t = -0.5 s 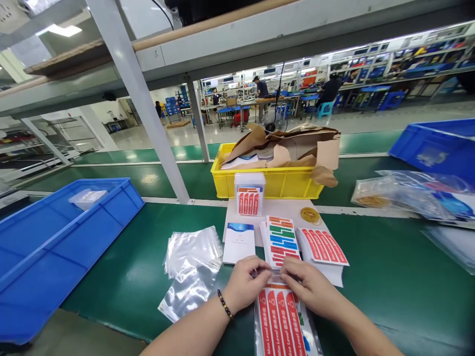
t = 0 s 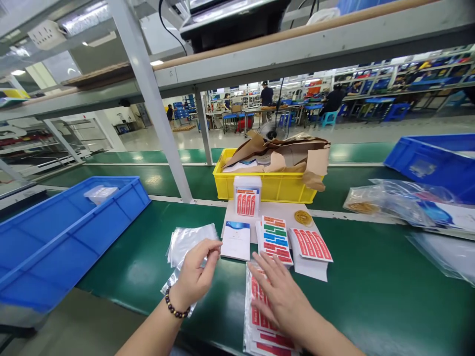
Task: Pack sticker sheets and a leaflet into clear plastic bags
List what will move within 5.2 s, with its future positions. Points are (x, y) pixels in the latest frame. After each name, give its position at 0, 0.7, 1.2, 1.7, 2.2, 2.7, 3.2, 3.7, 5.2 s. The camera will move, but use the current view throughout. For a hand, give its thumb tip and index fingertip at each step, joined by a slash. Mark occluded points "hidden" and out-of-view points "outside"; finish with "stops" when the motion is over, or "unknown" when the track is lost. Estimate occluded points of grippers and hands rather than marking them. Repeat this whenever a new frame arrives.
empty clear plastic bag: hidden (223, 282) (263, 289) (264, 289) (256, 287) (266, 293) (260, 306) (263, 294) (293, 303)
white and blue leaflet: (236, 240) (236, 240) (236, 240) (236, 240) (236, 240) (236, 240) (235, 239) (254, 253) hidden
multicolour sticker sheet: (276, 239) (276, 239) (276, 239) (276, 239) (276, 239) (276, 239) (276, 239) (276, 239) (265, 281)
left hand: (216, 254)/(222, 244) (216, 279)/(216, 284) (256, 244)/(258, 260) (260, 260)/(257, 273) (250, 250)/(250, 261) (257, 272)/(255, 279) (267, 311)/(269, 318) (247, 245)/(264, 246) (263, 265)/(271, 263)
right hand: (258, 297)/(250, 264) (246, 266)/(238, 271) (266, 267)/(254, 251) (261, 262)/(264, 277) (260, 265)/(256, 262) (272, 265)/(279, 279) (239, 256)/(235, 247) (273, 263)/(262, 259) (305, 249)/(302, 236)

